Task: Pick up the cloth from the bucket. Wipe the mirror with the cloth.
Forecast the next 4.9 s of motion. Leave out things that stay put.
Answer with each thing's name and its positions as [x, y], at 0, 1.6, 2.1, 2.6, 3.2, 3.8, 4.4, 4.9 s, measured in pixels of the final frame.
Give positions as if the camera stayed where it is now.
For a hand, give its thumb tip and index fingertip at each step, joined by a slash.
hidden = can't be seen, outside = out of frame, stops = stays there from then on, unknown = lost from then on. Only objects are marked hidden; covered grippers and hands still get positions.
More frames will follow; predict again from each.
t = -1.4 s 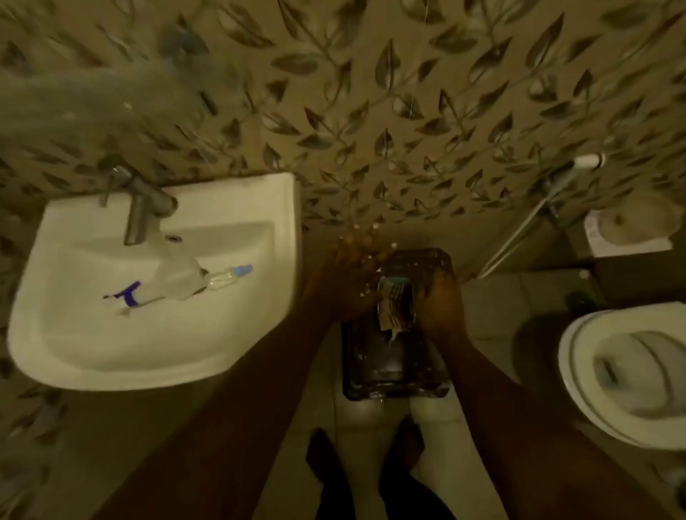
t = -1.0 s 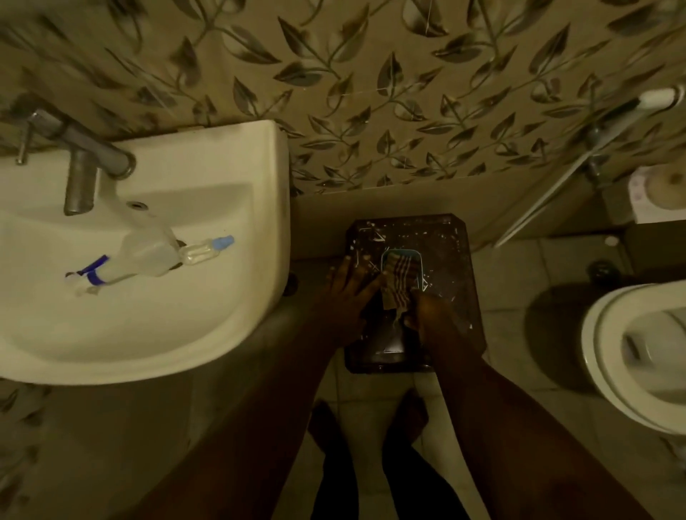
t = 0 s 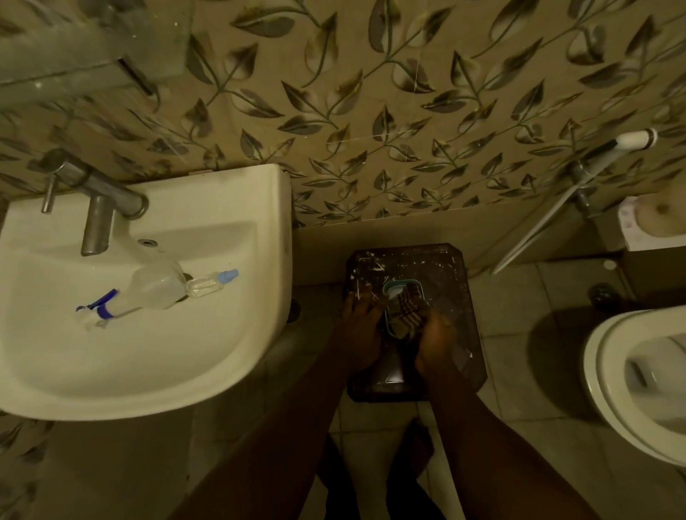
brown striped cloth: [404, 313] outside hidden hidden hidden hidden hidden hidden
left hand: [379, 330]/[382, 294] outside unknown
right hand: [424, 313]/[410, 311] outside unknown

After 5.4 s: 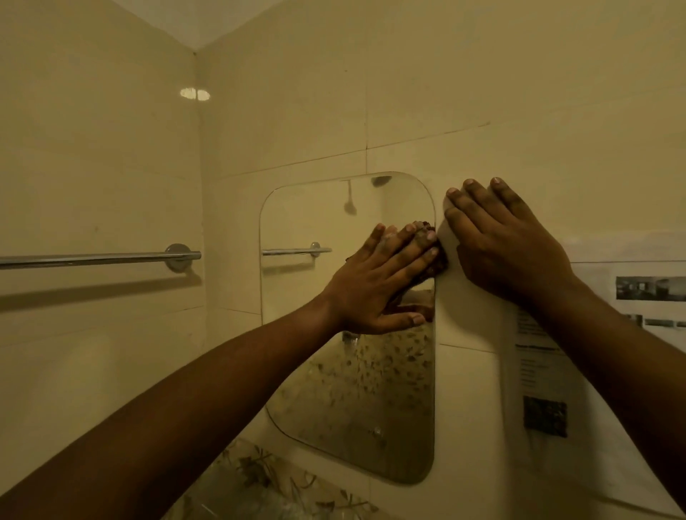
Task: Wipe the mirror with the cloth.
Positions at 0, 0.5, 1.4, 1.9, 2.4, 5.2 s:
brown striped cloth: [407, 255] [395, 327] [304, 242] [278, 318] [294, 228] [401, 401]
left hand: [421, 309]/[428, 244] [408, 380]/[425, 327] [299, 218]/[274, 214] [268, 280]/[251, 310] [285, 198]/[262, 199] [420, 432]/[439, 386]
right hand: [465, 233]/[458, 203] [454, 248]/[433, 220] [454, 247]/[431, 221] [455, 247]/[432, 219] [454, 246]/[432, 219] [458, 249]/[440, 220]

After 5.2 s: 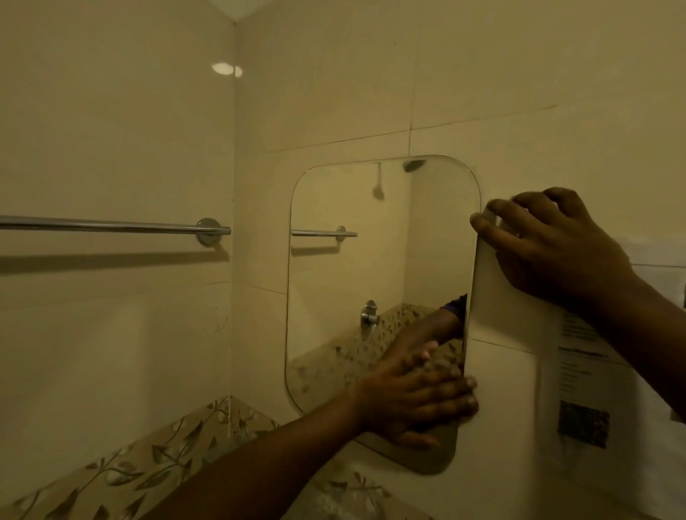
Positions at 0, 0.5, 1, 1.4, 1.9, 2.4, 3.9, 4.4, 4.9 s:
brown striped cloth: [427, 392] [428, 219] [364, 188] [330, 212] [311, 309] [319, 392] hidden [436, 379] [455, 219]
left hand: [444, 425]/[468, 382] [458, 220]/[424, 174] [362, 155]/[324, 163] [318, 179]/[290, 191] [299, 286]/[278, 288] [303, 371]/[280, 374] unknown
right hand: [505, 241]/[487, 209] [510, 240]/[495, 207] [506, 240]/[484, 207] [503, 240]/[480, 205] [502, 238]/[480, 202] [504, 239]/[480, 203] [504, 234]/[482, 203] [511, 236]/[491, 200] [512, 235]/[505, 191]

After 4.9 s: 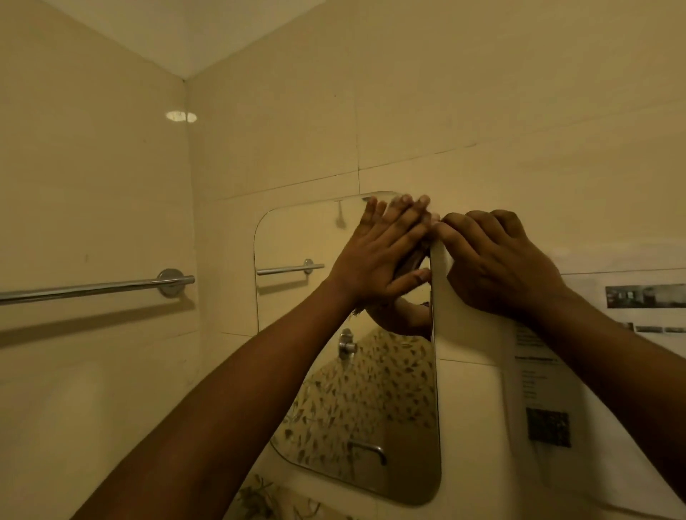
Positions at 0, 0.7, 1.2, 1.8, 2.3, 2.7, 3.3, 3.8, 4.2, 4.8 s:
brown striped cloth: [408, 248] [326, 236] [294, 254] [292, 361] [313, 434] [358, 466] [424, 471] [438, 371] [411, 273] [370, 224]
left hand: [426, 266]/[426, 210] [328, 213]/[305, 189] [277, 230]/[257, 226] [272, 340]/[252, 340] [289, 418]/[269, 424] [337, 448]/[307, 453] [438, 459]/[386, 435] [470, 403]/[445, 333] [431, 300]/[419, 238] [389, 216]/[357, 182]

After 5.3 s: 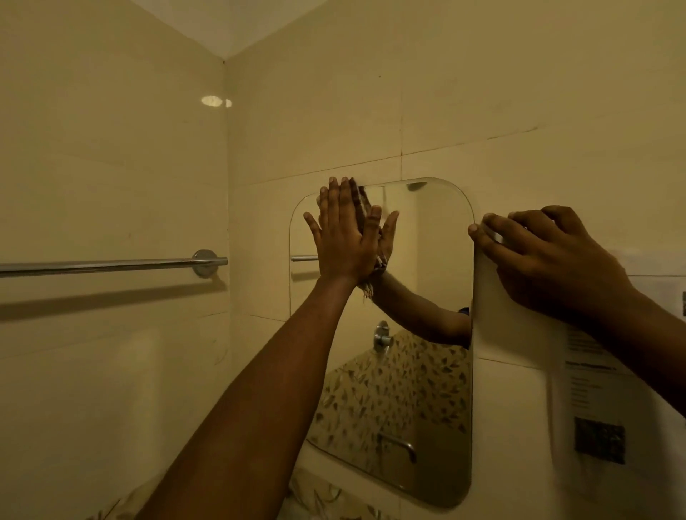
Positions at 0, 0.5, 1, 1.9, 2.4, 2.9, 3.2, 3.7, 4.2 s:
brown striped cloth: [359, 222] [322, 251] [318, 361] [393, 368] [420, 239] [430, 241] [426, 251] [516, 363] [478, 417]
left hand: [371, 208]/[342, 182] [312, 226]/[289, 214] [311, 345]/[285, 332] [395, 354]/[353, 337] [446, 243]/[407, 199] [443, 239]/[422, 195] [414, 226]/[406, 196] [512, 285]/[517, 259] [289, 272]/[271, 239]
right hand: [505, 252]/[485, 220] [502, 256]/[484, 221] [502, 256]/[479, 218] [501, 256]/[485, 218] [502, 253]/[488, 219] [511, 249]/[501, 204] [519, 235]/[516, 202] [558, 339]/[537, 284] [507, 392]/[492, 356]

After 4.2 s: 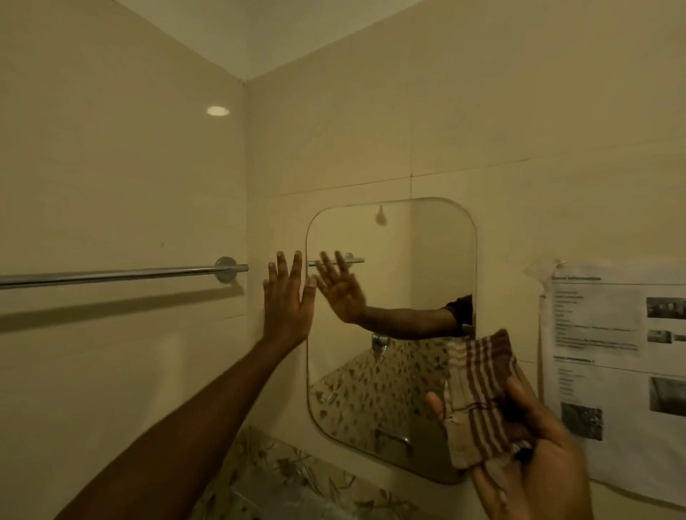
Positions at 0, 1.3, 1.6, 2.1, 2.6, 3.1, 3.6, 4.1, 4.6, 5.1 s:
brown striped cloth: [483, 399] [366, 334] [365, 382] [398, 215] [335, 263] [339, 250] [351, 242] [375, 269] [420, 261] [438, 273]
right hand: [508, 378]/[494, 351] [346, 363]/[334, 319] [365, 415]/[337, 382] [367, 241]/[371, 195] [303, 291]/[299, 254] [302, 275]/[315, 232] [314, 277]/[324, 228] [343, 311]/[348, 256] [393, 304]/[394, 248] [423, 313]/[414, 258]

